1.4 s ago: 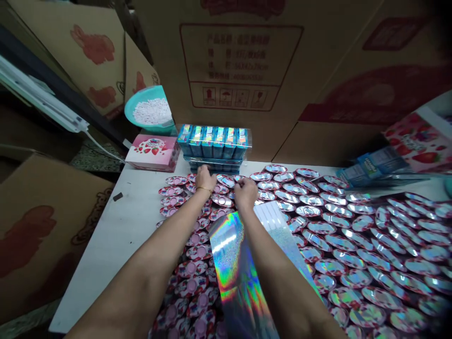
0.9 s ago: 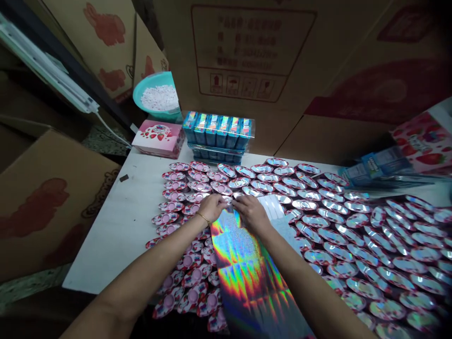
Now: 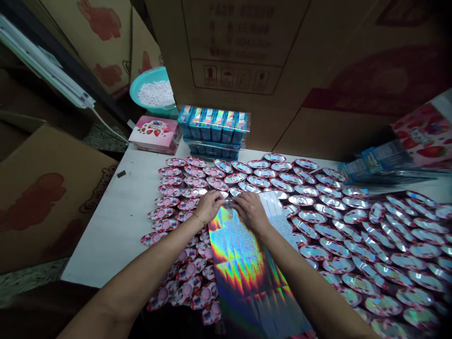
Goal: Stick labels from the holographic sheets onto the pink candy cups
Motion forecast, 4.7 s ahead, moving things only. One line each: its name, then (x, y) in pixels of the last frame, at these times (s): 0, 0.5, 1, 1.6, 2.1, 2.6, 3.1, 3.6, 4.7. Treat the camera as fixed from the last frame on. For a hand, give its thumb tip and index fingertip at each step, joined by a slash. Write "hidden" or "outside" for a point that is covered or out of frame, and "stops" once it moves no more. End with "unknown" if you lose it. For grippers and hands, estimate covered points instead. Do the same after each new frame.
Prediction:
holographic label sheet: (250, 269) (251, 268) (252, 265) (250, 265) (216, 256) (216, 256) (225, 263) (237, 267) (246, 270)
small holographic label strip: hidden hidden hidden (236, 211) (221, 194) (217, 184) stops
left hand: (226, 200)/(225, 202) (232, 199)/(227, 208) (231, 198)/(225, 207) (228, 197)/(229, 199) (215, 191)/(215, 185) (211, 179)/(212, 170) (216, 205)/(214, 199) (217, 200)/(215, 202) (229, 200)/(227, 204)
right hand: (233, 205)/(232, 200) (240, 208)/(231, 202) (239, 203)/(232, 198) (243, 207)/(242, 210) (232, 190)/(233, 195) (226, 186)/(226, 189) (231, 197)/(226, 192) (232, 204)/(229, 198) (238, 207)/(232, 201)

